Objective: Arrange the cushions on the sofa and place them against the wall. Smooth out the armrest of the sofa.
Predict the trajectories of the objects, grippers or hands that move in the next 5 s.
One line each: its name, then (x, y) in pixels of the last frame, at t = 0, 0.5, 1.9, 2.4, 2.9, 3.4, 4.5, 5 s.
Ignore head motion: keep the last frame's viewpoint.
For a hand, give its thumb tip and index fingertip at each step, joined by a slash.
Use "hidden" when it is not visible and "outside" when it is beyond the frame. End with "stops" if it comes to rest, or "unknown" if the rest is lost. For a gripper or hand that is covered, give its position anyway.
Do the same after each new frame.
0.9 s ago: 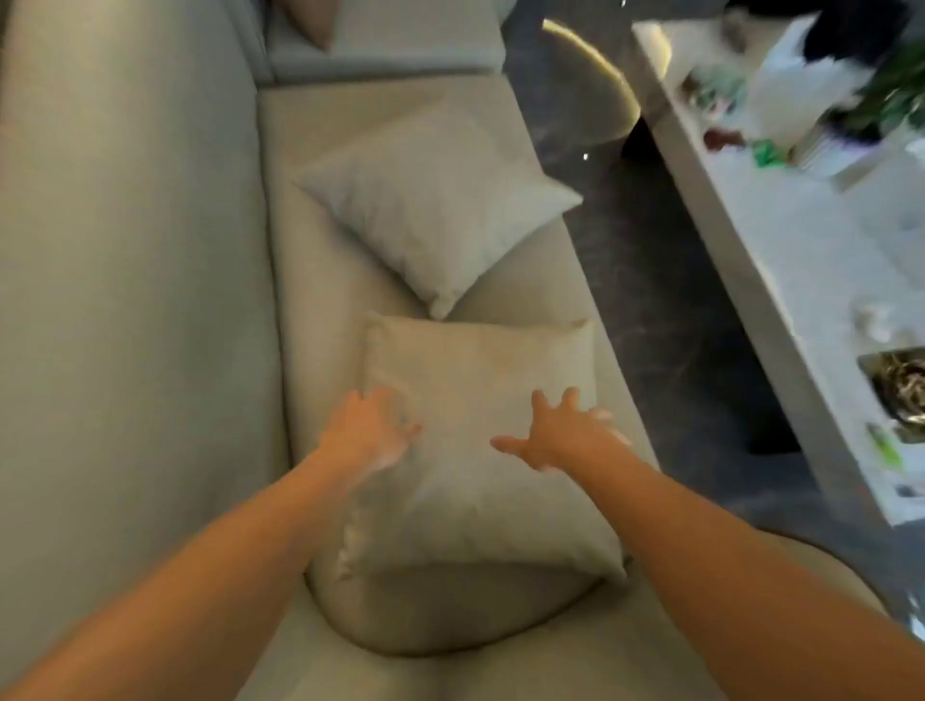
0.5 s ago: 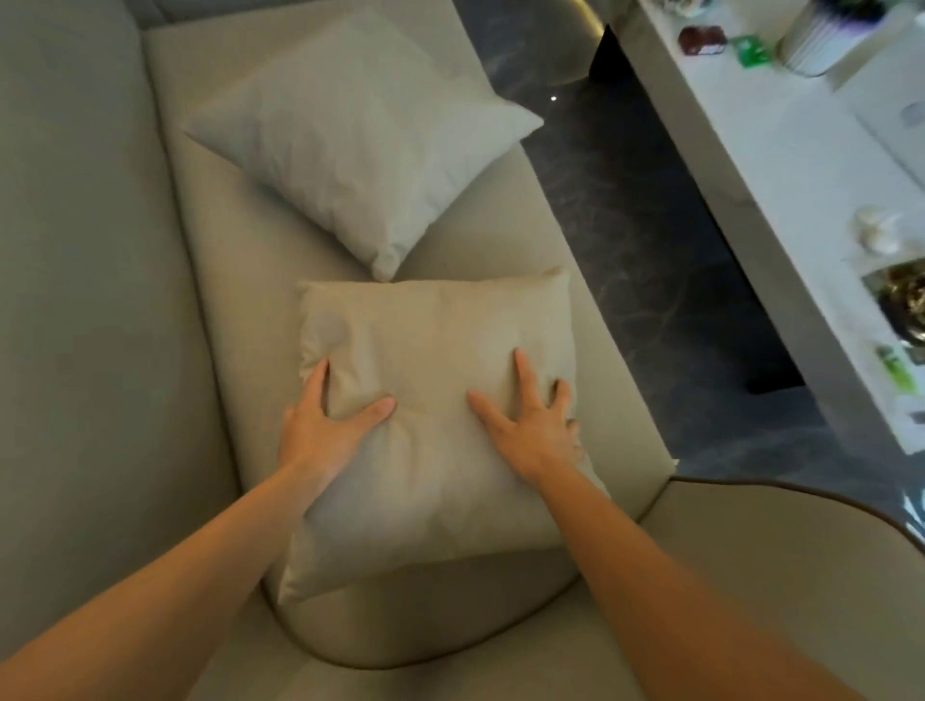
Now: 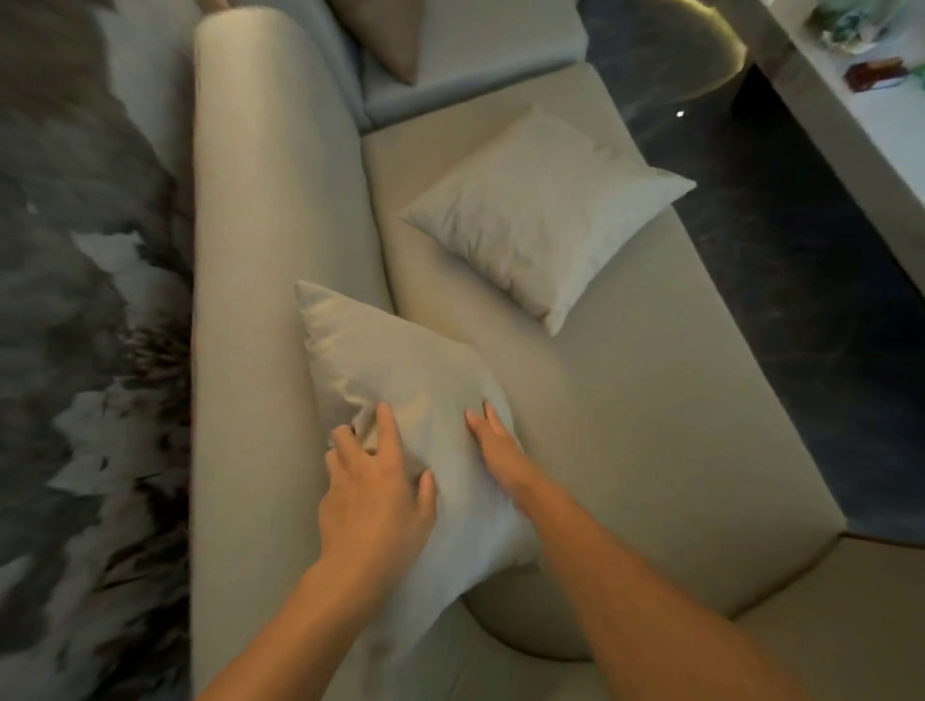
light grey square cushion: (419, 455) (444, 426) (409, 548) stops
light grey square cushion: (546, 214) (546, 214) (355, 171) (372, 187) stops
left hand: (434, 465)/(382, 396) (502, 330)/(483, 319) (315, 155)/(308, 148) (295, 322)/(296, 304) outside/(347, 686) outside outside/(300, 666) outside/(413, 684)
right hand: (470, 410)/(487, 402) (592, 320)/(590, 329) (396, 206)/(421, 209) (472, 369)/(477, 360) outside outside outside outside/(649, 673)

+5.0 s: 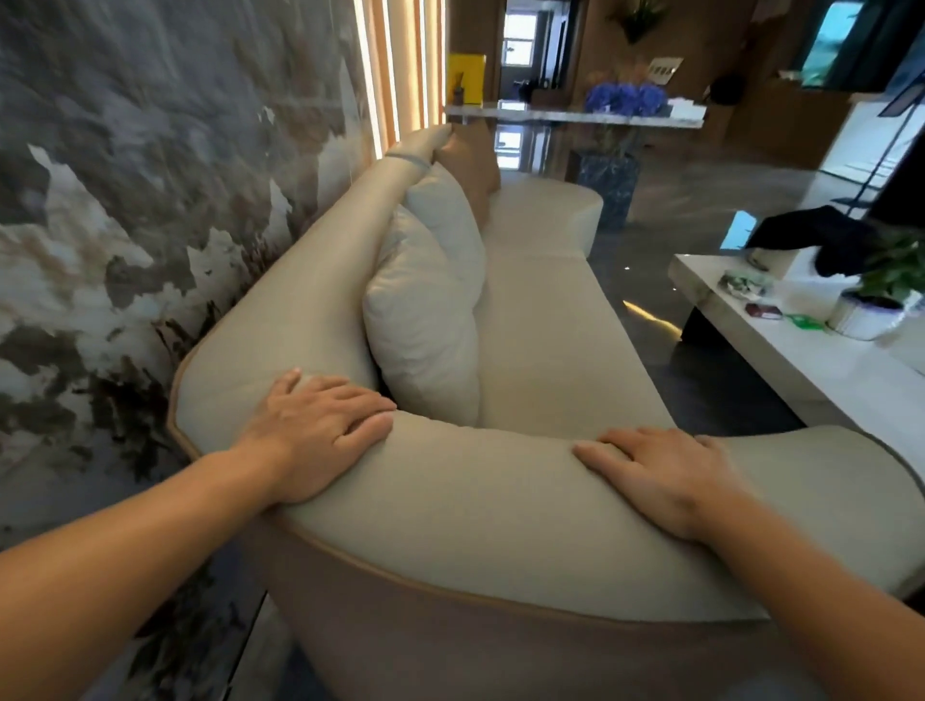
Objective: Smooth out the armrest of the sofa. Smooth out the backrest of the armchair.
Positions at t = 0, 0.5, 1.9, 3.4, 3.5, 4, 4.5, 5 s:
left hand: (388, 414)/(400, 403) (379, 417)/(378, 412) unknown
right hand: (583, 436)/(588, 451) (581, 462)/(585, 450) unknown

